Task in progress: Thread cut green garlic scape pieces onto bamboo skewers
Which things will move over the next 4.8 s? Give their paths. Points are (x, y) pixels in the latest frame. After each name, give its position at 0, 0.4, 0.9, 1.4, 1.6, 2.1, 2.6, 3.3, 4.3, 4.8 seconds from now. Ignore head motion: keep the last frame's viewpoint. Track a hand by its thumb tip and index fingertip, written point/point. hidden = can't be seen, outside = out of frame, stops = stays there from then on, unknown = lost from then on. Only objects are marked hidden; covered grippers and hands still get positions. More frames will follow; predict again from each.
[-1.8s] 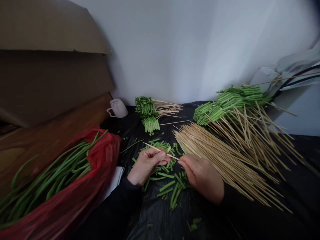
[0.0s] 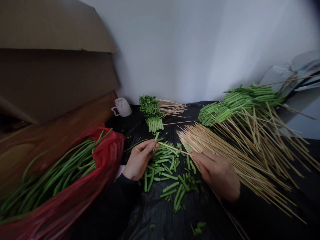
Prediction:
green garlic scape piece: (156, 141) (156, 141) (156, 141) (157, 141) (158, 142) (156, 143) (160, 145) (169, 155) (171, 153) (157, 142)
left hand: (157, 143)/(157, 141) (157, 143)/(157, 141) (157, 143)/(157, 141) (158, 144)/(157, 143) (157, 144)/(157, 143) (157, 146)/(157, 144) (162, 148)/(161, 148) (169, 152)/(170, 153) (173, 159)/(173, 154) (155, 143)/(156, 142)

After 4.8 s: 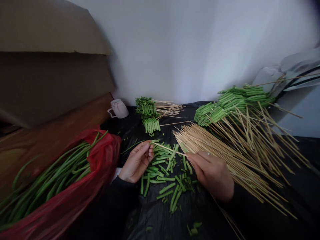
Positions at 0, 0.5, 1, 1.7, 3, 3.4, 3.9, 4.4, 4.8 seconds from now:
bamboo skewer: (178, 153) (183, 148) (183, 148) (178, 154) (178, 156) (178, 158) (176, 160) (174, 157) (183, 148)
green garlic scape piece: (174, 152) (179, 147) (178, 147) (174, 154) (173, 154) (173, 156) (171, 157) (169, 155) (178, 147)
green garlic scape piece: hidden hidden hidden (150, 145) (152, 146) (153, 147) (162, 154) (167, 154) (176, 146)
left hand: (151, 144)/(151, 143) (160, 162)/(160, 162) (158, 153)/(159, 153) (151, 146)/(152, 143) (153, 146)/(154, 146) (154, 148)/(154, 147) (163, 154)/(163, 156) (165, 155)/(165, 153) (162, 158)/(163, 157)
right hand: (193, 159)/(186, 157) (194, 156)/(190, 153) (194, 156)/(190, 154) (193, 161)/(185, 156) (193, 161)/(185, 157) (193, 165)/(185, 159) (192, 167)/(182, 160) (190, 163)/(182, 157) (196, 156)/(190, 153)

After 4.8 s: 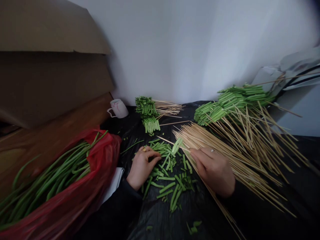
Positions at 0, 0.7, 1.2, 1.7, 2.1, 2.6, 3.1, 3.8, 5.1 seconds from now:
bamboo skewer: (182, 147) (182, 149) (178, 154) (177, 154) (178, 156) (178, 156) (178, 158) (176, 159) (184, 147)
green garlic scape piece: (178, 146) (177, 148) (173, 152) (173, 153) (174, 154) (173, 154) (173, 156) (170, 157) (179, 144)
green garlic scape piece: (175, 145) (174, 147) (171, 151) (170, 151) (171, 152) (171, 153) (170, 154) (168, 155) (177, 142)
green garlic scape piece: hidden (154, 142) (150, 142) (149, 142) (151, 143) (152, 143) (153, 145) (160, 149) (175, 142)
left hand: (162, 157)/(163, 157) (153, 147)/(155, 144) (151, 146)/(153, 143) (150, 145)/(153, 142) (153, 147)/(154, 146) (153, 147)/(152, 147) (154, 149)/(154, 150) (160, 152)/(161, 155) (163, 156)/(164, 156)
right hand: (195, 155)/(190, 152) (195, 158)/(188, 153) (192, 161)/(185, 156) (192, 161)/(185, 157) (193, 163)/(185, 157) (193, 163)/(184, 157) (193, 165)/(184, 158) (190, 167)/(182, 159) (196, 154)/(190, 151)

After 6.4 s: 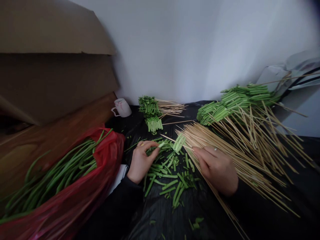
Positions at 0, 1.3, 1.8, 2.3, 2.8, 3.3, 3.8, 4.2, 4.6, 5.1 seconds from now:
bamboo skewer: (186, 147) (180, 154) (180, 154) (180, 156) (189, 142) (188, 146) (189, 144) (190, 144) (188, 145) (186, 146)
green garlic scape piece: (182, 144) (176, 152) (175, 152) (175, 153) (185, 140) (183, 143) (184, 141) (184, 141) (184, 142) (182, 144)
green garlic scape piece: (179, 143) (174, 151) (173, 151) (172, 152) (182, 138) (181, 141) (182, 140) (182, 139) (181, 140) (179, 143)
green garlic scape piece: (177, 141) (171, 149) (170, 149) (170, 150) (180, 137) (179, 140) (180, 138) (180, 138) (179, 139) (177, 141)
green garlic scape piece: (161, 145) (153, 141) (155, 142) (158, 145) (178, 136) (176, 139) (177, 137) (177, 136) (177, 138) (174, 140)
left hand: (160, 149)/(161, 147) (153, 144)/(153, 141) (156, 145)/(155, 142) (160, 148)/(159, 148) (157, 146)/(159, 144) (161, 150)/(158, 155) (159, 149)/(163, 149) (167, 149)/(172, 148) (163, 150)/(169, 148) (153, 139)/(154, 136)
right hand: (197, 154)/(192, 150) (195, 161)/(187, 155) (194, 161)/(186, 156) (194, 163)/(185, 156) (200, 152)/(195, 147) (200, 152)/(194, 150) (200, 151)/(195, 148) (202, 150)/(196, 148) (201, 151)/(195, 149) (199, 154)/(192, 152)

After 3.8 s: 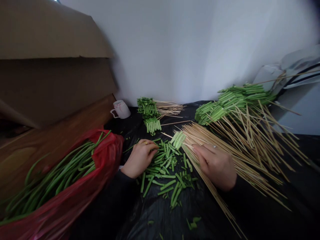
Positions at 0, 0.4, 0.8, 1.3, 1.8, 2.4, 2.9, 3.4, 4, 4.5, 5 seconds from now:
bamboo skewer: (186, 144) (187, 144) (185, 145) (184, 146) (179, 152) (179, 152) (179, 154) (179, 154) (178, 155) (179, 154) (178, 157)
green garlic scape piece: (182, 141) (182, 141) (181, 142) (179, 144) (175, 150) (175, 151) (174, 152) stops
green garlic scape piece: (179, 140) (179, 139) (178, 141) (177, 143) (172, 149) (172, 149) (172, 151) stops
green garlic scape piece: (177, 139) (177, 138) (177, 139) (174, 142) (170, 147) (170, 148) (170, 150) stops
green garlic scape piece: (174, 137) (175, 137) (174, 138) (172, 141) (168, 146) (168, 147) (167, 149) stops
green garlic scape piece: hidden hidden hidden (149, 139) (153, 142) (153, 141) (155, 142) stops
left hand: (157, 150)/(161, 149) (165, 149)/(170, 148) (162, 151)/(167, 149) (151, 140)/(152, 137) (153, 144)/(153, 139) (153, 144)/(152, 139) (154, 146)/(154, 141) (153, 145)/(154, 144) (155, 148)/(155, 146) (154, 146)/(154, 144) (155, 148)/(155, 147)
right hand: (197, 151)/(192, 148) (199, 150)/(193, 148) (198, 151)/(192, 149) (196, 154)/(190, 152) (193, 158)/(186, 155) (193, 159)/(185, 154) (192, 161)/(185, 156) (193, 161)/(185, 156) (193, 162)/(185, 158) (192, 160)/(185, 157) (193, 163)/(184, 159)

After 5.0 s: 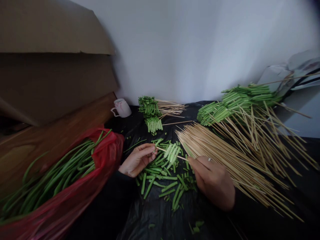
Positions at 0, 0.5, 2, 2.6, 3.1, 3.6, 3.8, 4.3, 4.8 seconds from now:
bamboo skewer: (181, 158) (186, 147) (181, 156) (181, 156) (181, 156) (181, 157) stops
green garlic scape piece: (176, 155) (181, 145) (176, 154) (176, 153) (176, 154) (176, 154) (176, 154) stops
green garlic scape piece: (174, 153) (179, 143) (174, 152) (174, 152) (174, 152) (174, 153) (174, 153) stops
green garlic scape piece: (171, 152) (177, 142) (171, 151) (171, 151) (172, 151) (172, 152) stops
green garlic scape piece: (169, 151) (175, 141) (169, 150) (169, 149) (169, 150) (169, 150) stops
green garlic scape piece: (158, 143) (173, 140) (167, 148) (167, 148) (167, 148) (167, 149) (167, 149) stops
right hand: (196, 165)/(187, 160) (199, 158)/(192, 153) (195, 163)/(187, 159) (195, 163)/(187, 159) (195, 163)/(188, 160) stops

